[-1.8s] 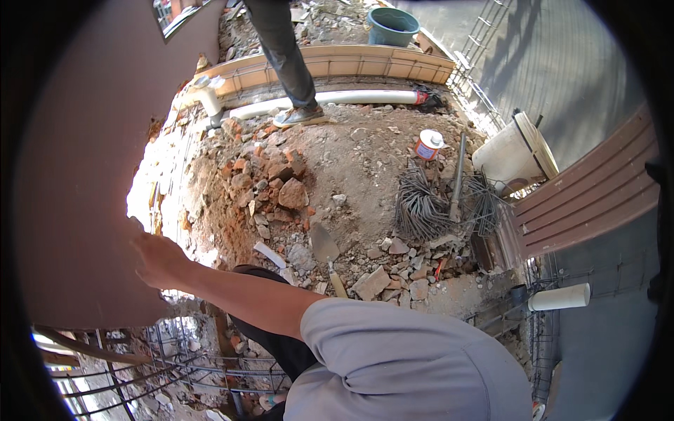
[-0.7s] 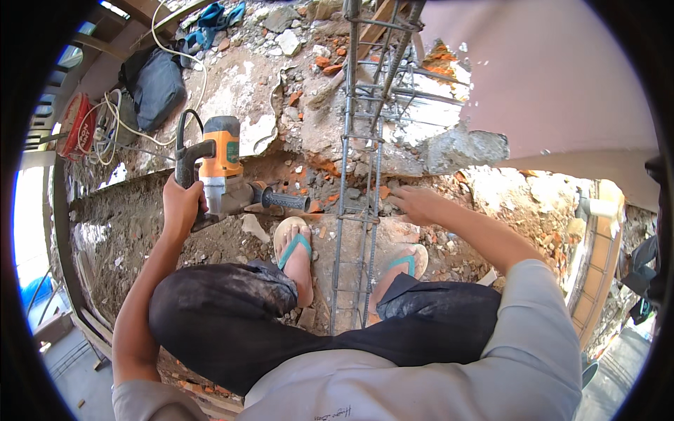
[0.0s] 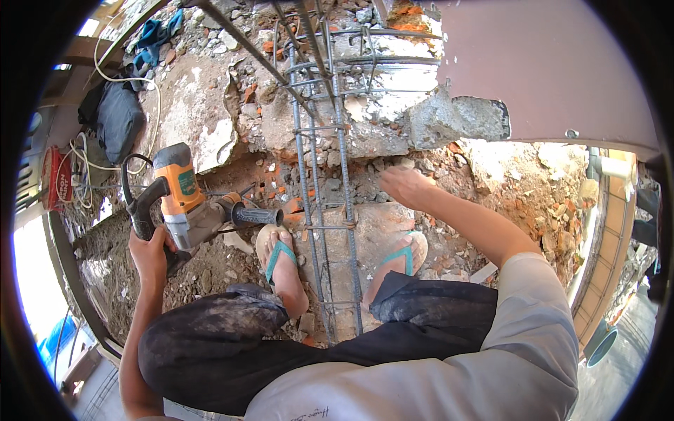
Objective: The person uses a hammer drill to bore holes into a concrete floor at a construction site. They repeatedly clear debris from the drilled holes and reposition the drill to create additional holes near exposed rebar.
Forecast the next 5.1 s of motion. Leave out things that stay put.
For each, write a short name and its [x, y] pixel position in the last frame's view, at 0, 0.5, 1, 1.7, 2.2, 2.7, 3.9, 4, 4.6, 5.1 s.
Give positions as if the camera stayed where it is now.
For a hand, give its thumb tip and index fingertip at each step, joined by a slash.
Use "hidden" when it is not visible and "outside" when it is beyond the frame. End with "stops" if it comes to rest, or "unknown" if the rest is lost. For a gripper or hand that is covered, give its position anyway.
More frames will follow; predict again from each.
orange and grey hammer drill: [181, 200] [185, 197] [183, 195] [184, 196] [182, 194] [184, 192] [183, 197] [182, 195] [182, 188] [191, 181]
left hand: [161, 226]/[157, 227] [164, 220]/[162, 225] [161, 222]/[158, 226] [161, 223]/[159, 226] [159, 219]/[156, 222] [167, 206]/[164, 201] [159, 216]/[155, 218] [159, 217]/[155, 219] [162, 205]/[159, 210] [171, 188]/[166, 187]
right hand: [388, 191]/[381, 181] [354, 195]/[335, 185] [349, 201]/[332, 199] [356, 192]/[344, 179] [356, 190]/[339, 179] [344, 188]/[340, 166] [333, 200]/[312, 198] [336, 201]/[318, 197] [440, 214]/[440, 207] [524, 281]/[537, 247]

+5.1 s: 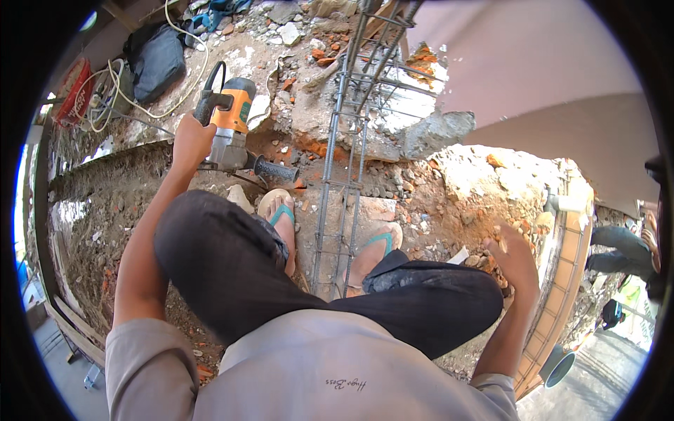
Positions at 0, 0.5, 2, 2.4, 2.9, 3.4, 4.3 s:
orange and grey hammer drill: [229, 128] [239, 127] [229, 140] [225, 147] [218, 146] [208, 143] [207, 146]
left hand: [211, 126]/[202, 126] [224, 134]/[219, 137] [213, 147]/[208, 156] [199, 155]/[197, 168] [190, 150]/[187, 164] stops
right hand: [487, 245]/[495, 223] [485, 202]/[492, 194] [408, 204]/[407, 182] [374, 190]/[384, 167] [367, 196]/[385, 169] [371, 193]/[382, 170] [391, 198]/[391, 184]

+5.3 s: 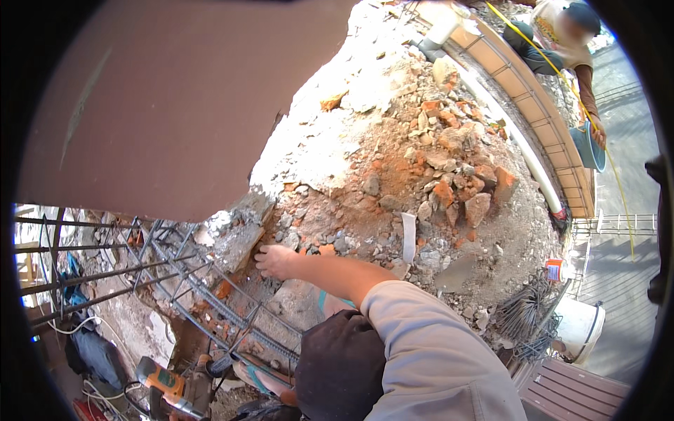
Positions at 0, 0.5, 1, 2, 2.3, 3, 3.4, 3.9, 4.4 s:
orange and grey hammer drill: [171, 389] [175, 392] [168, 389] [161, 389] [160, 390] [161, 390] [160, 391] [164, 371] [173, 380]
left hand: [172, 413]/[182, 416] [174, 414]/[184, 420] [171, 402]/[179, 407] [170, 404]/[173, 406] [170, 404]/[173, 406] [171, 406]/[174, 408] [165, 393]/[169, 397] [170, 376]/[177, 382] [180, 387]/[185, 384]
right hand: [276, 274]/[270, 272] [289, 260]/[290, 258] [377, 230]/[360, 216] [274, 287]/[268, 297] [260, 303]/[253, 311] [259, 302]/[244, 311] [280, 263]/[266, 274] [212, 388]/[161, 363] [195, 331]/[183, 306]

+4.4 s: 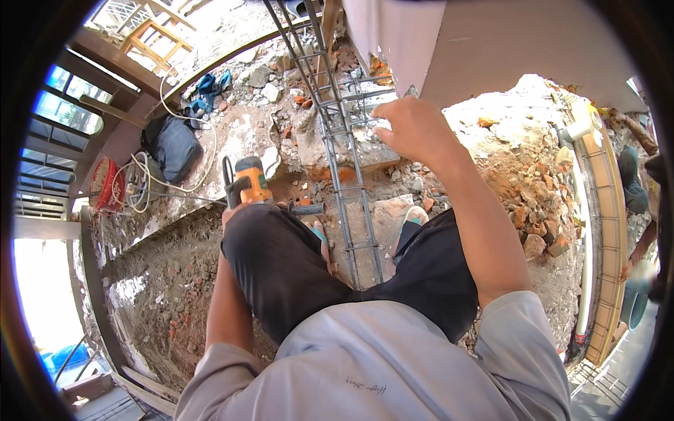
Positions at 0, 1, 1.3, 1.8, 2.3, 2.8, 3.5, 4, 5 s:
orange and grey hammer drill: [253, 187] [236, 222] [234, 213] [256, 200] [250, 209] [255, 199] stops
left hand: [247, 200]/[250, 203] [228, 225]/[230, 225] [234, 213]/[230, 218] [256, 211]/[243, 206] [256, 231]/[236, 224] [220, 171]/[216, 166] [326, 205]/[336, 194] [335, 208]/[347, 203] [337, 219]/[348, 213]
right hand: [380, 130]/[382, 119] [418, 141]/[412, 125] [423, 145]/[417, 130] [420, 162]/[412, 147] [420, 166]/[415, 149] [426, 147]/[421, 129] [416, 134]/[413, 114] [428, 134]/[427, 114] [432, 136]/[426, 117]

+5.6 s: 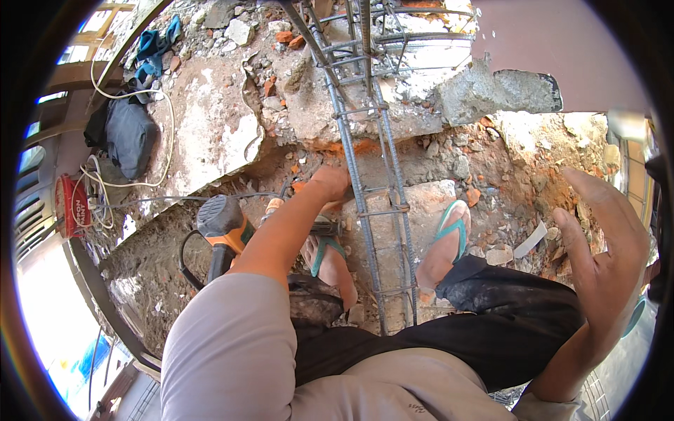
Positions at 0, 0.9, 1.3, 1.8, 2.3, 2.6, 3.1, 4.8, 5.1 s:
trowel with wooden handle: hidden hidden [540, 327] [521, 300] [539, 248] [481, 202] [438, 188] [426, 168] [425, 162]
left hand: [340, 192]/[359, 181] [301, 173]/[298, 171] [287, 95]/[283, 110] [374, 124]/[315, 115] [386, 121]/[351, 147] [388, 114]/[358, 154] [389, 112]/[361, 158] [378, 115]/[357, 157] [375, 112]/[355, 153]
right hand: [567, 216]/[574, 178] [644, 156]/[643, 164] unknown

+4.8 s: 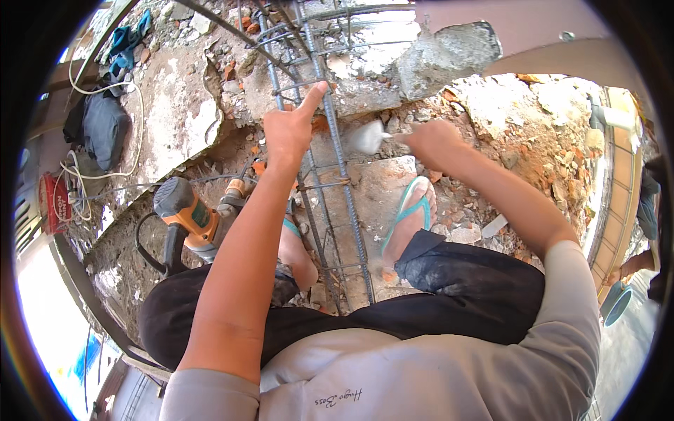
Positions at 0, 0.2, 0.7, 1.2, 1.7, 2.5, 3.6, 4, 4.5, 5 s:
trowel with wooden handle: [374, 137] [371, 131] [384, 140] [399, 129] [386, 124] [375, 142] [380, 130] [398, 138] [486, 167] hidden
left hand: [323, 86]/[303, 129] [321, 84]/[301, 126] [318, 84]/[301, 124] [318, 83]/[301, 124] [320, 87]/[302, 118] [319, 87]/[306, 117] [323, 84]/[304, 122] [327, 85]/[304, 124] [337, 91]/[303, 119] [90, 216]/[92, 201]
right hand: [423, 151]/[405, 143] [419, 140]/[404, 137] [424, 146]/[424, 146] [433, 152]/[420, 140] [429, 144]/[428, 139] [419, 142]/[396, 143] [423, 142]/[407, 136] [424, 144]/[421, 136] [492, 206]/[495, 190] [457, 270]/[461, 263]

